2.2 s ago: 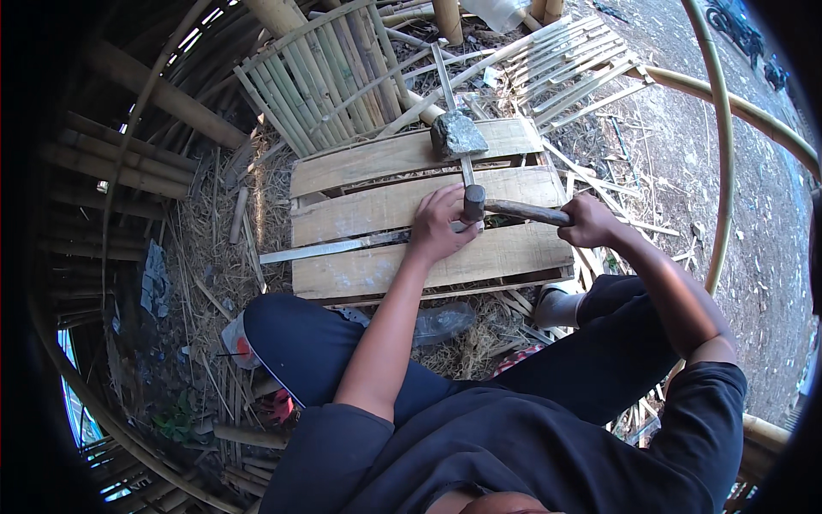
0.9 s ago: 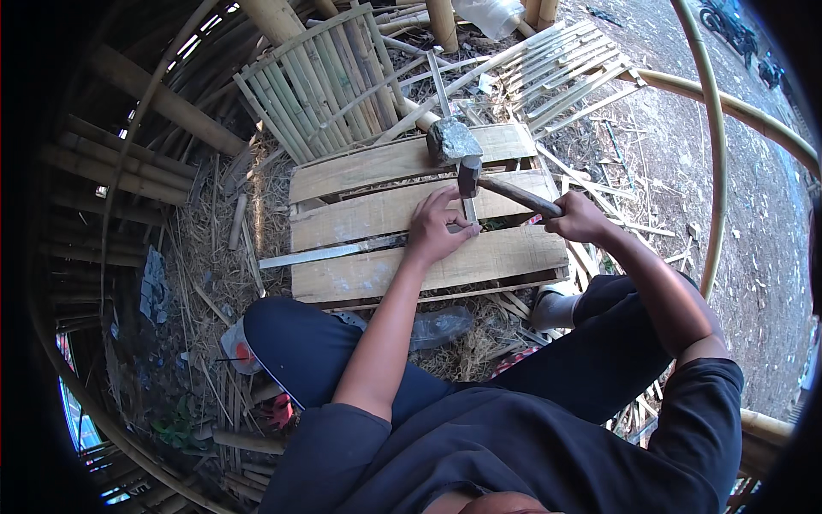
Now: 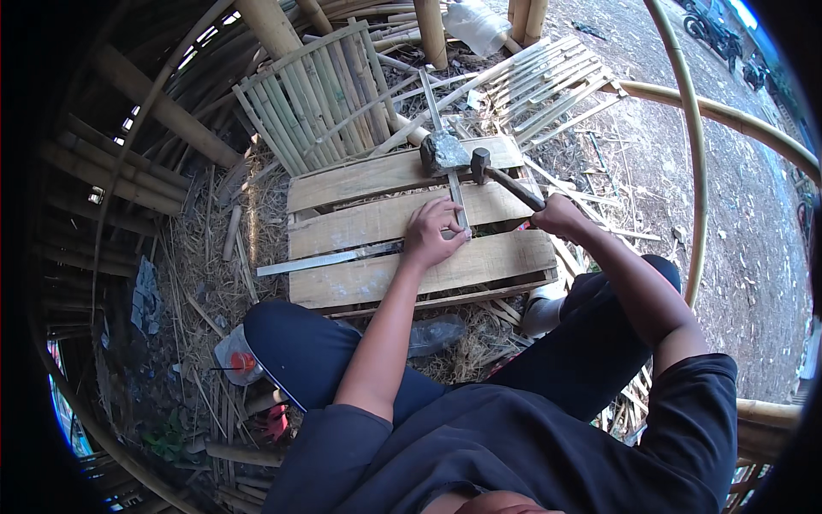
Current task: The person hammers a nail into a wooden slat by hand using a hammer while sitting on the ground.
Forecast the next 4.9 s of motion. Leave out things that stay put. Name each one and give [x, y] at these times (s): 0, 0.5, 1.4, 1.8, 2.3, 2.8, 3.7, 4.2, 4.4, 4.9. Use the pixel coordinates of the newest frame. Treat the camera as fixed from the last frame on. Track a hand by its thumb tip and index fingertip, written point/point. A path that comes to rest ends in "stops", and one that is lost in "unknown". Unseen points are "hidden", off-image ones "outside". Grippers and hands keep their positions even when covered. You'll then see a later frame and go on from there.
hammer with wooden handle: [503, 180] [505, 180] [503, 180] [503, 178] [489, 219] [489, 221] [483, 186] [479, 172] [477, 171] [471, 199]
left hand: [466, 234]/[455, 234] [467, 232]/[460, 229] [468, 232]/[458, 228] [467, 237]/[455, 236] [461, 238]/[457, 227] [462, 237]/[462, 224] [453, 234]/[462, 230] [436, 220]/[449, 210] [430, 214]/[438, 200] [393, 193]/[410, 184]
right hand: [536, 218]/[549, 226] [533, 223]/[549, 229] [534, 221]/[545, 226] [531, 219]/[542, 225] [521, 234]/[553, 241] [520, 238]/[545, 247] [514, 206]/[536, 223] [506, 195]/[531, 217] [504, 197]/[531, 221] [496, 216]/[528, 233]

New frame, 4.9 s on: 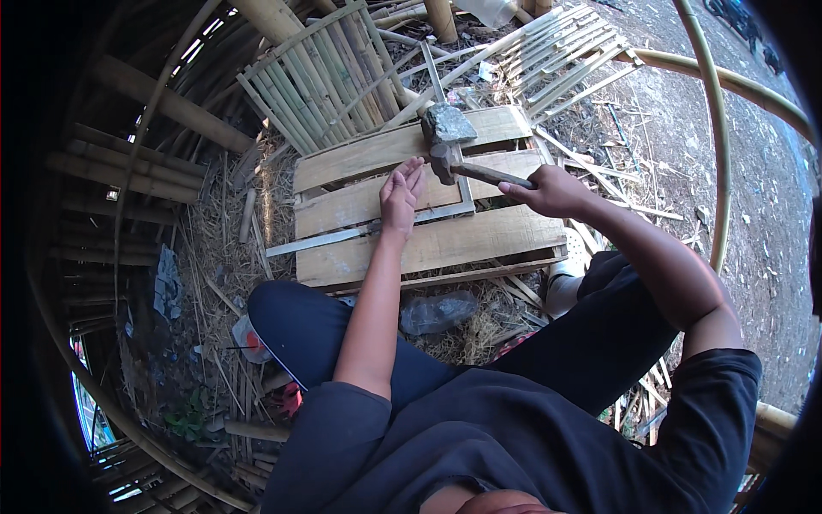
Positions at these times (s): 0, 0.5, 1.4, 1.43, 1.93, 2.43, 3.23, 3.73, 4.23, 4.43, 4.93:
hammer with wooden handle: [475, 172] [489, 197] [490, 199] [488, 198] [488, 198] [487, 195] [511, 189] [516, 181] [515, 181] [509, 187] [505, 191]
left hand: [397, 168]/[415, 159] [400, 169]/[420, 161] [430, 199]/[421, 197] [431, 202]/[422, 198] [435, 204]/[426, 198] [442, 189]/[438, 181] [465, 203]/[463, 197] stops
right hand: [501, 189]/[537, 208] [516, 211]/[552, 217] [518, 214]/[545, 217] [518, 214]/[545, 217] [515, 213]/[542, 217] [513, 214]/[534, 214] [540, 197]/[578, 203] [545, 191]/[578, 197] [543, 192]/[579, 198] [540, 196]/[578, 203] [533, 199]/[573, 205]

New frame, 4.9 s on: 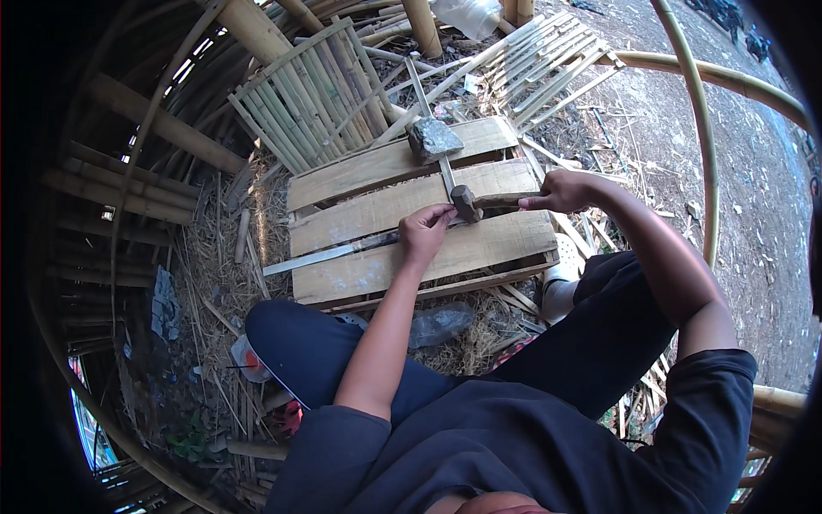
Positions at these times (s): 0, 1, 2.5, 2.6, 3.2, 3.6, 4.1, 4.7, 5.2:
left hand: [453, 211]/[450, 206] [453, 214]/[450, 211] [463, 222]/[450, 201] [463, 223]/[449, 199] [458, 224]/[454, 214] [459, 221]/[454, 215] [462, 219]/[451, 224] [461, 220]/[452, 222] [462, 219]/[456, 220]
right hand: [521, 206]/[561, 209] [525, 205]/[567, 215] [517, 218]/[553, 224] stops

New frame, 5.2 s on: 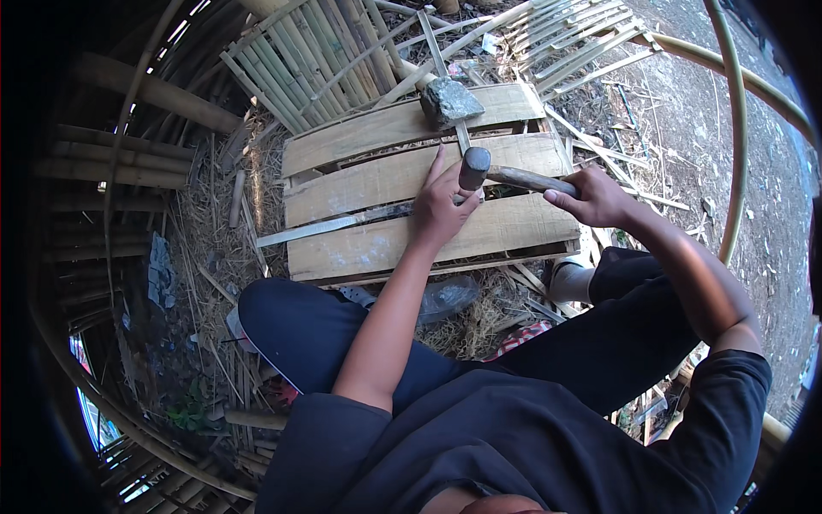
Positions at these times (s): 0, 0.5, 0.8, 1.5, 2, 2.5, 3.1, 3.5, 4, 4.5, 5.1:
hammer with wooden handle: [507, 176] [503, 178] [504, 179] [506, 179] [507, 178] [515, 179] [513, 178] [511, 183] [509, 183] [508, 195] [509, 179]
left hand: [478, 194]/[470, 195] [477, 196]/[471, 190] [476, 195]/[467, 195] [477, 197]/[470, 194] [477, 195]/[470, 191] [477, 194]/[467, 199] [478, 195]/[466, 198] [473, 197]/[466, 197] [473, 197]/[474, 165] [477, 195]/[473, 188] [477, 195]/[474, 184]

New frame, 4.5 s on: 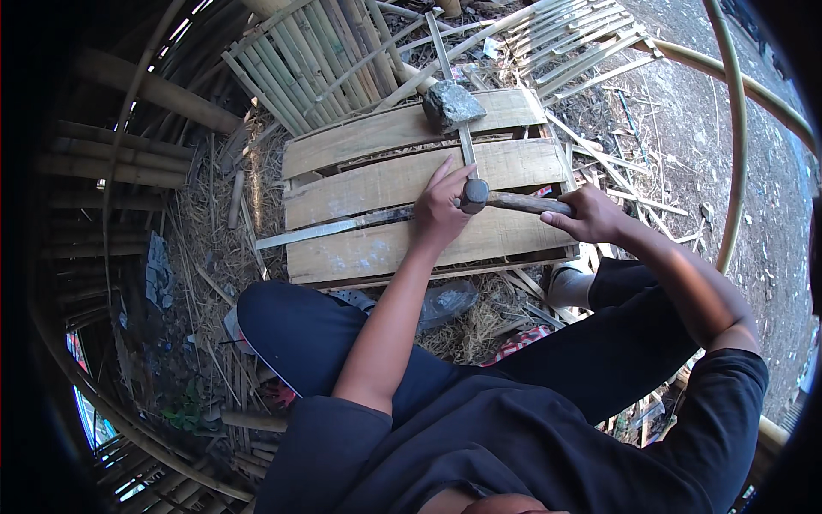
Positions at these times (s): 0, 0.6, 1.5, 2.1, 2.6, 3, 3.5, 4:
hammer with wooden handle: [509, 200] [509, 184] [510, 189] [511, 190] [508, 170] [503, 140] [535, 111] [502, 96]
left hand: [477, 200]/[474, 193] [477, 200]/[474, 188] [479, 198]/[474, 185] [476, 202]/[475, 195] [478, 196]/[470, 196] [471, 187]/[470, 178] [469, 188]/[464, 175] [464, 186]/[464, 175]
right hand: [544, 218]/[572, 219] [541, 207]/[569, 219] [542, 211]/[571, 218] [545, 210]/[577, 217] [541, 195]/[570, 207] [533, 169]/[563, 200] [534, 116]/[558, 148] [505, 103]/[528, 134]

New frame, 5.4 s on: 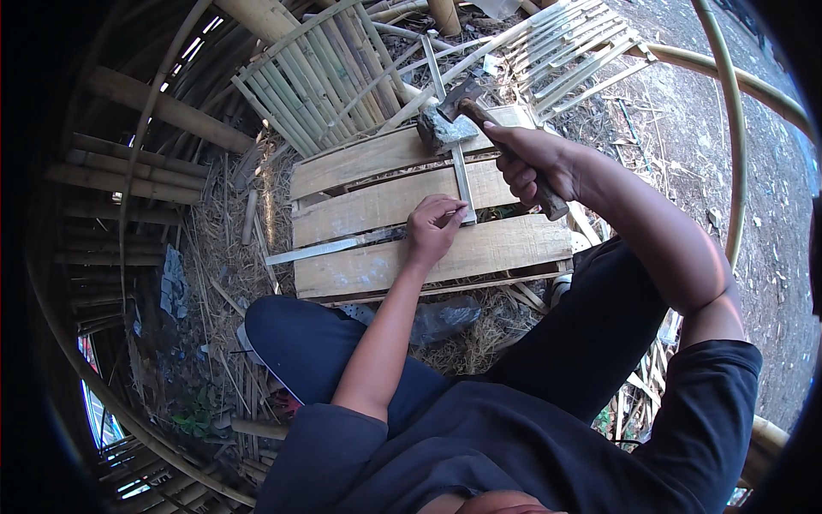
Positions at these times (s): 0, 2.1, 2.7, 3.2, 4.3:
hammer with wooden handle: [482, 118] [515, 150] [500, 201] stops
right hand: [484, 128]/[515, 150] [539, 181]/[561, 213] [534, 215]/[572, 236] [533, 219]/[577, 236] [535, 226]/[570, 242]

